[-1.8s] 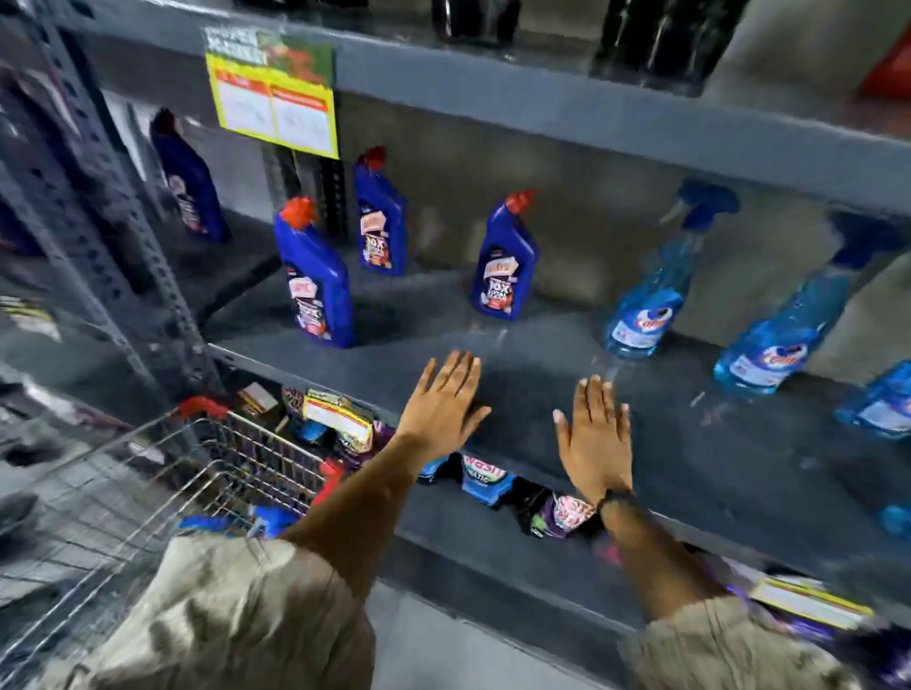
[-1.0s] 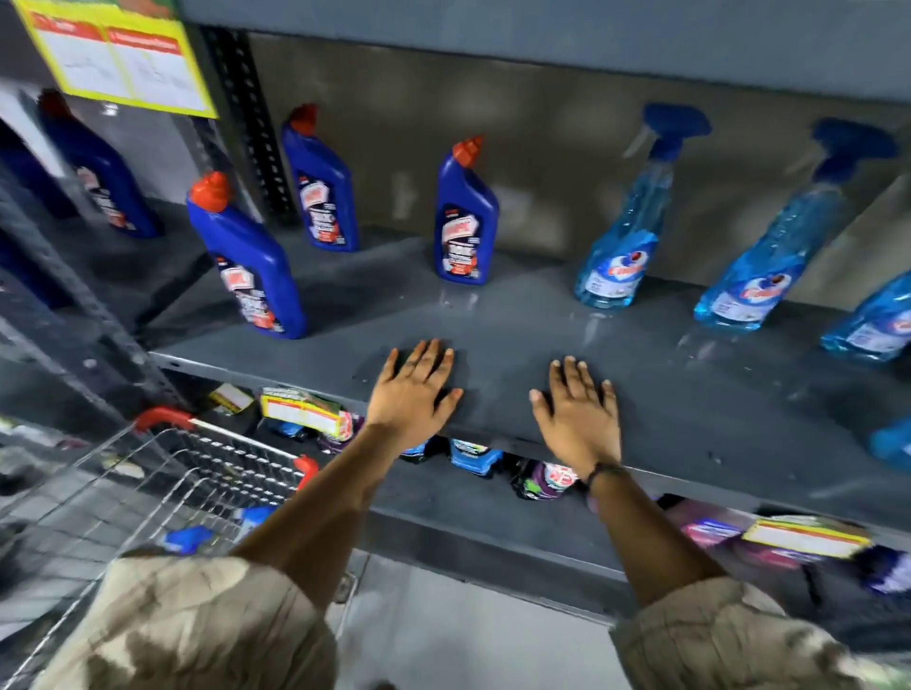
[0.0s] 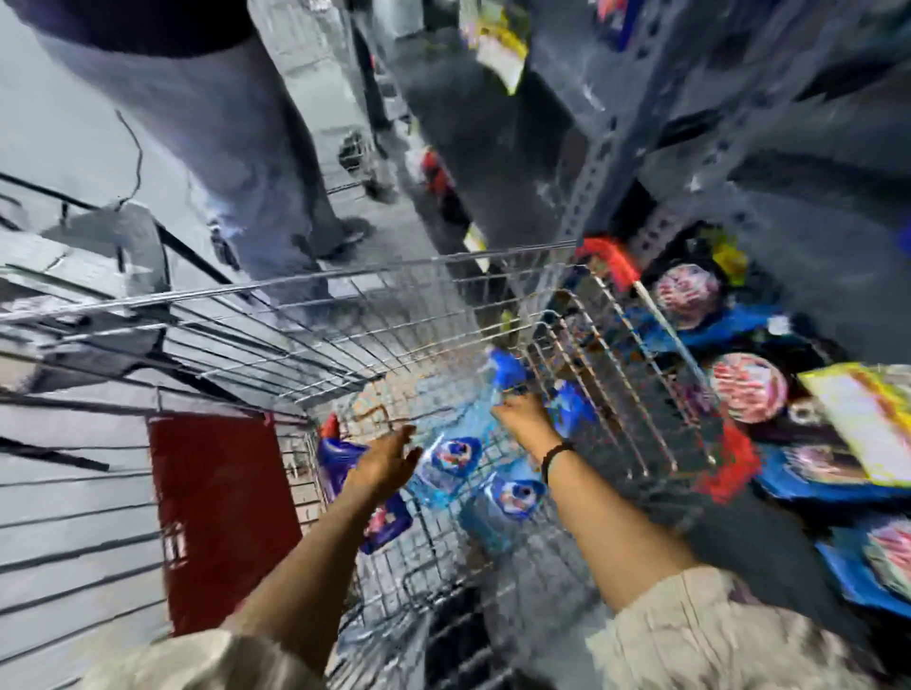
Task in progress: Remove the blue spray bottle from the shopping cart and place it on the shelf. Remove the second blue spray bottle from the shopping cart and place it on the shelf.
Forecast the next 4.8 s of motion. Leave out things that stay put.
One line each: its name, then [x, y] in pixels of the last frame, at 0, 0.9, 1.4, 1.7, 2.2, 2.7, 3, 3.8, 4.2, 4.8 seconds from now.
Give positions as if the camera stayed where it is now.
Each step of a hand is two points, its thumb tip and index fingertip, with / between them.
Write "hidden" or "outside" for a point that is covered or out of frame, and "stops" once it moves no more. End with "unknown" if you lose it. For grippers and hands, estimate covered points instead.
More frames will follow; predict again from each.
blue Colin spray bottle: [458, 445] [523, 462] hidden hidden hidden hidden hidden hidden hidden hidden
blue Colin spray bottle: [515, 487] [515, 487] [515, 487] [515, 487] [515, 487] [515, 487] [515, 487] [515, 484] [539, 500] hidden
left hand: [417, 451]/[411, 430] [518, 512]/[468, 470] unknown
right hand: [491, 412]/[490, 408] [528, 439]/[545, 442] unknown

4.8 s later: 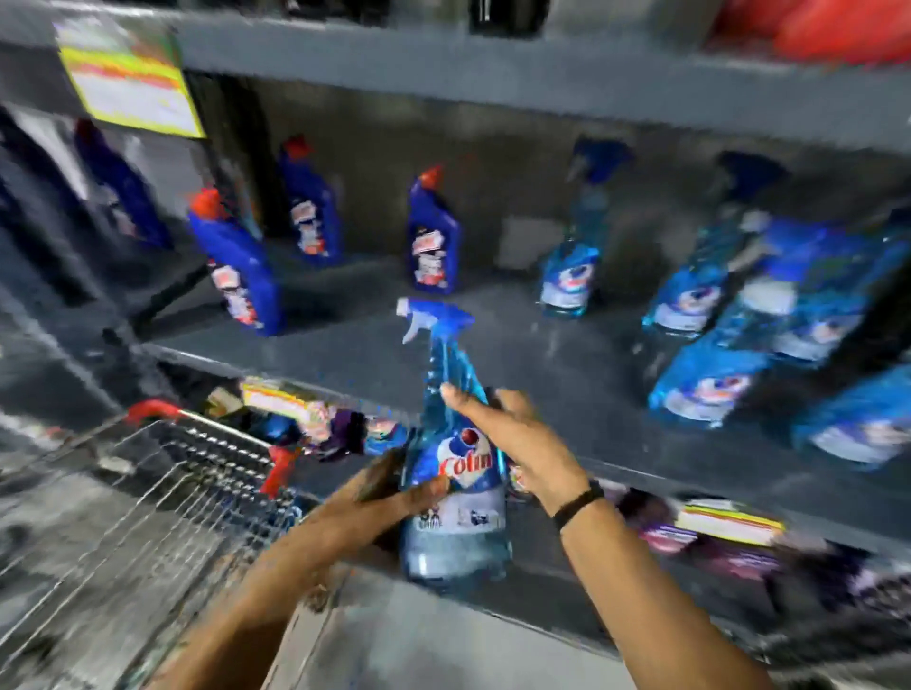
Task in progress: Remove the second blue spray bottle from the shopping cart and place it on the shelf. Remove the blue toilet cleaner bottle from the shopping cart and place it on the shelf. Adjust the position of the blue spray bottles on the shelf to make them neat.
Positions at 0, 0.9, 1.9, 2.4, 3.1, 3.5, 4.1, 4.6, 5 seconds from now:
blue Colin spray bottle: [454, 462] [561, 311] stops
dark blue Harpic toilet cleaner bottle: hidden hidden outside outside [194, 438] [363, 295] [384, 297] [397, 298] [392, 300]
left hand: [457, 490]/[452, 466] [492, 349]/[480, 320] outside outside [182, 463]/[202, 453] [351, 333]/[331, 300] [375, 362]/[366, 320] [390, 357]/[379, 318] [383, 364]/[375, 324]
right hand: [434, 393]/[442, 420] [586, 315]/[613, 312] outside outside [230, 481]/[250, 437] [356, 340]/[385, 296] [382, 363]/[412, 324] [400, 365]/[423, 333] [397, 366]/[421, 335]

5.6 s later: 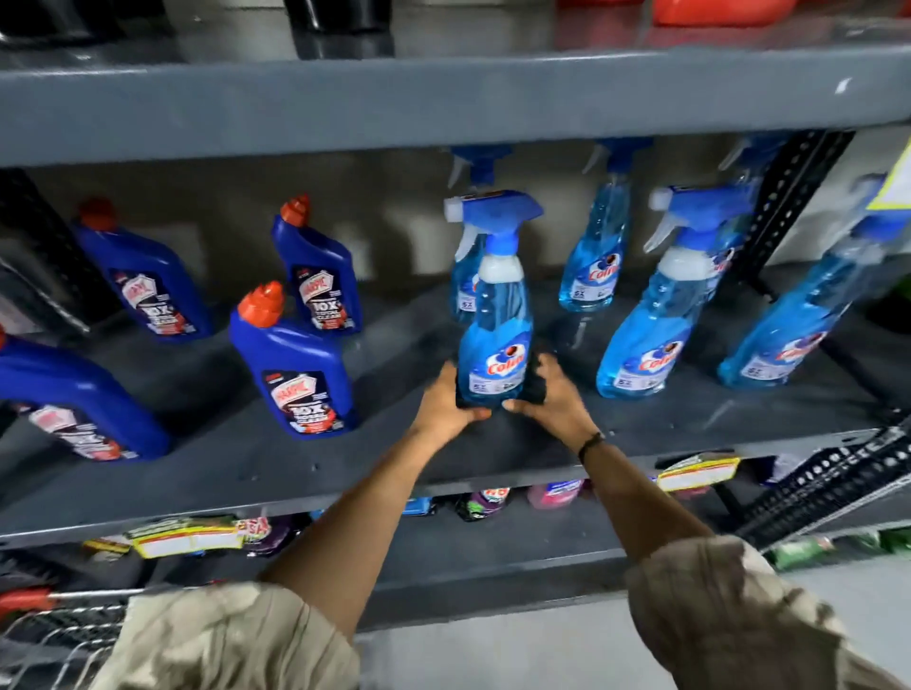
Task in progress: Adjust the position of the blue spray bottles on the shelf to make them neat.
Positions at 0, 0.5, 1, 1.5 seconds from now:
left hand: [488, 416]/[467, 367] [495, 419]/[468, 363] [596, 425]/[578, 392] [625, 400]/[596, 370]
right hand: [494, 408]/[530, 362] [513, 417]/[525, 379] [650, 406]/[678, 409] [646, 402]/[655, 372]

